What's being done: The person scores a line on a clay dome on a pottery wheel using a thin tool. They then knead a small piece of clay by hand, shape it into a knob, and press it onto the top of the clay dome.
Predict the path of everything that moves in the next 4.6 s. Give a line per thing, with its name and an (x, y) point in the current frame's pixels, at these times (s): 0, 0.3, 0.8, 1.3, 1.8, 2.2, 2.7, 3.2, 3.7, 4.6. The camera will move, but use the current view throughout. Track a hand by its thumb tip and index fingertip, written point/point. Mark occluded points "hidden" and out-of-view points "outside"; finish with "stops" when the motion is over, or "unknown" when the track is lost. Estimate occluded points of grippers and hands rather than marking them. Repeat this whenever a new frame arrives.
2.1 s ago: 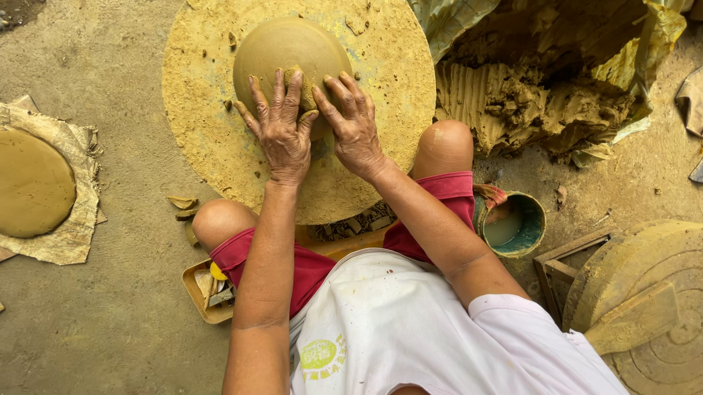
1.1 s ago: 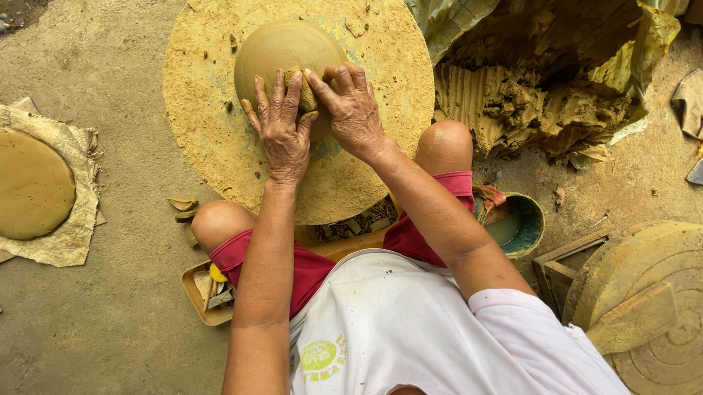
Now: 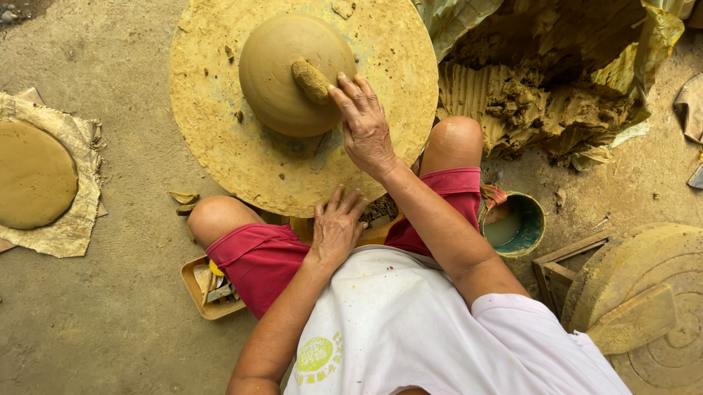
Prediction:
clay dome with knob: (297, 76) (297, 75) (293, 76) (302, 76) (301, 80) (307, 84) (310, 86) (304, 89) (306, 78) (303, 80)
left hand: (366, 227)/(365, 198) (366, 228)/(366, 204) (363, 230)/(360, 205) (365, 231)/(353, 207) (382, 236)/(381, 214) (380, 236)/(379, 215) (378, 238)/(379, 217) (344, 219)/(306, 192) (357, 229)/(324, 187) (314, 191)/(295, 167)
right hand: (350, 111)/(334, 83) (353, 114)/(338, 83) (353, 105)/(339, 72) (348, 106)/(350, 70) (340, 89)/(348, 58) (347, 70)/(352, 48) (339, 76)/(342, 48) (321, 79)/(323, 49) (308, 76)/(305, 33) (335, 59)/(311, 26)

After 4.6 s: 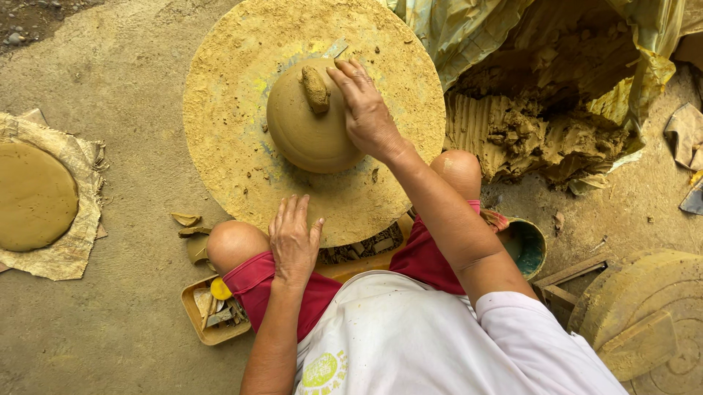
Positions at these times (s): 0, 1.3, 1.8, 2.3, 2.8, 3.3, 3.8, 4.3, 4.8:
left hand: (322, 220)/(305, 196) (321, 215)/(308, 197) (321, 215)/(309, 196) (318, 213)/(306, 196) (319, 214)/(307, 196) (320, 214)/(307, 196) (321, 214)/(310, 197) (326, 218)/(316, 202) (338, 225)/(327, 210)
right hand: (349, 97)/(328, 68) (336, 87)/(323, 75) (335, 86)/(324, 79) (342, 94)/(326, 76) (342, 104)/(328, 85) (348, 119)/(332, 93) (340, 101)/(330, 88) (340, 122)/(346, 88) (324, 128)/(347, 92)

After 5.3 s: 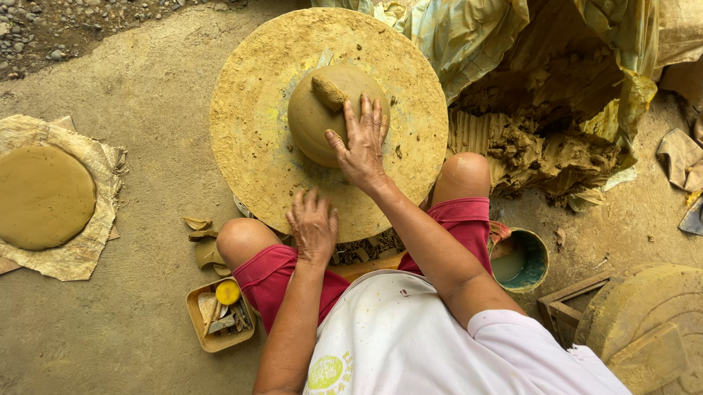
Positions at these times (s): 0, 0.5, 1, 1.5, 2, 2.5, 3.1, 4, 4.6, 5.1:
clay dome with knob: (337, 115) (336, 113) (336, 113) (337, 116) (339, 112) (336, 113) (340, 110) (330, 113) (325, 114) (323, 115)
left hand: (336, 210)/(329, 201) (334, 213)/(327, 200) (333, 217)/(318, 198) (332, 220)/(314, 196) (338, 220)/(322, 198) (340, 228)/(323, 206) (386, 242)/(380, 220) (304, 177)/(276, 164) (318, 181)/(288, 172) (320, 182)/(292, 172)
right hand: (330, 131)/(351, 100) (321, 136)/(345, 97) (326, 139)/(345, 101) (336, 126)/(354, 93) (309, 136)/(324, 97) (324, 131)/(335, 95) (367, 123)/(364, 105) (339, 145)/(345, 88) (344, 129)/(329, 97) (331, 119)/(328, 107)

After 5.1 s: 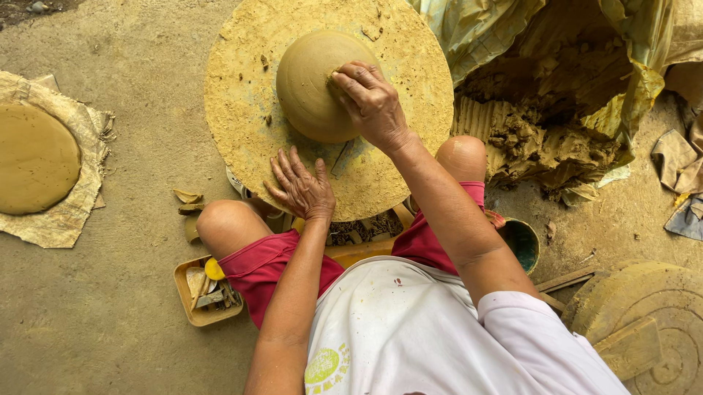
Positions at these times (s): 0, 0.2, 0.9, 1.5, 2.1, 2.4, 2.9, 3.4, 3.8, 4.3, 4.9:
small lump of clay: hidden hidden hidden hidden hidden hidden hidden hidden (393, 160) (367, 190) (313, 174)
left hand: (320, 159)/(291, 147) (321, 159)/(292, 146) (321, 158)/(293, 146) (323, 158)/(293, 146) (325, 157)/(293, 145) (324, 157)/(293, 145) (325, 158)/(294, 146) (325, 158)/(294, 146) (324, 166)/(301, 149) (366, 195)/(367, 176) (315, 176)/(310, 164)
right hand: (337, 91)/(335, 77) (342, 89)/(338, 79) (363, 112)/(359, 109) (362, 84)/(355, 80) (362, 104)/(364, 106) (375, 110)/(381, 116) (352, 95)/(345, 83) (372, 128)/(367, 124) (388, 162)/(392, 158) (400, 175)/(373, 178) (355, 157)/(339, 124)

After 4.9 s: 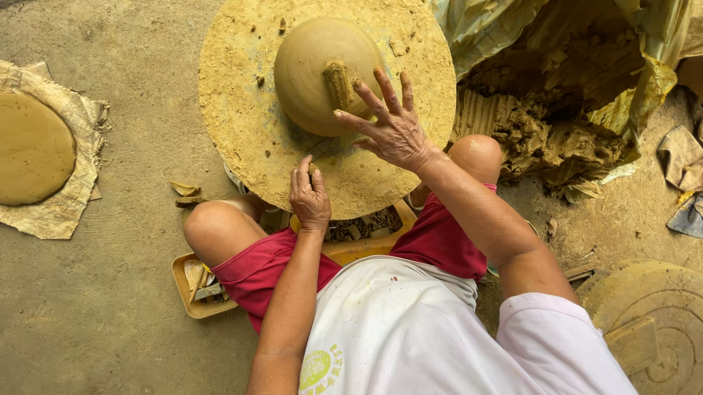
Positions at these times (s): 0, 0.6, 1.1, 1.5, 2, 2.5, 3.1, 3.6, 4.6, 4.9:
small lump of clay: (312, 168) (306, 165) (305, 162) (307, 164) (306, 163) (308, 162) (313, 165) (320, 168) (341, 176) (280, 170)
left hand: (314, 170)/(309, 158) (310, 165)/(302, 151) (309, 162)/(302, 150) (311, 163)/(303, 151) (309, 163)/(302, 151) (311, 164)/(304, 152) (316, 166)/(309, 154) (324, 168)/(318, 157) (344, 178)/(340, 167) (285, 167)/(280, 159)
right hand: (355, 150)/(338, 117) (358, 142)/(354, 136) (368, 94)/(357, 63) (365, 103)/(356, 67) (362, 86)/(356, 73) (359, 96)/(355, 73) (366, 125)/(357, 104) (366, 93)/(354, 62) (350, 125)/(346, 91) (339, 126)/(331, 85)

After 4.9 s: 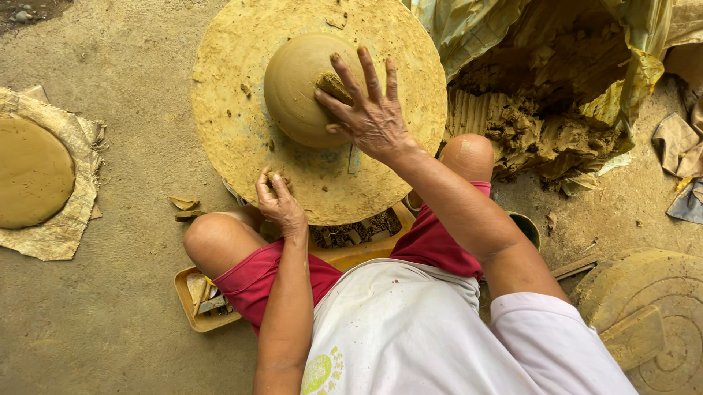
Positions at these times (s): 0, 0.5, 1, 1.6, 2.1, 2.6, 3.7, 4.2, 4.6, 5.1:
clay dome with knob: (319, 90) (321, 91) (323, 90) (329, 95) (333, 98) (332, 91) (328, 96) stops
small lump of clay: (274, 177) (331, 184) (286, 174) (270, 172) (301, 180) (353, 183) (328, 191) stops
left hand: (278, 174)/(273, 166) (334, 184)/(330, 175) (293, 173)/(285, 163) (276, 169)/(265, 159) (304, 179)/(295, 168) (341, 183)/(352, 171) (334, 191)/(333, 185) stops
right hand: (328, 131)/(318, 91) (382, 117)/(380, 104) (359, 119)/(360, 115) (384, 66)/(366, 51) (397, 71)/(361, 68) (349, 189)/(358, 138) (358, 79)/(343, 50) (351, 103)/(340, 62) (353, 75)/(338, 53) (358, 95)/(338, 63)

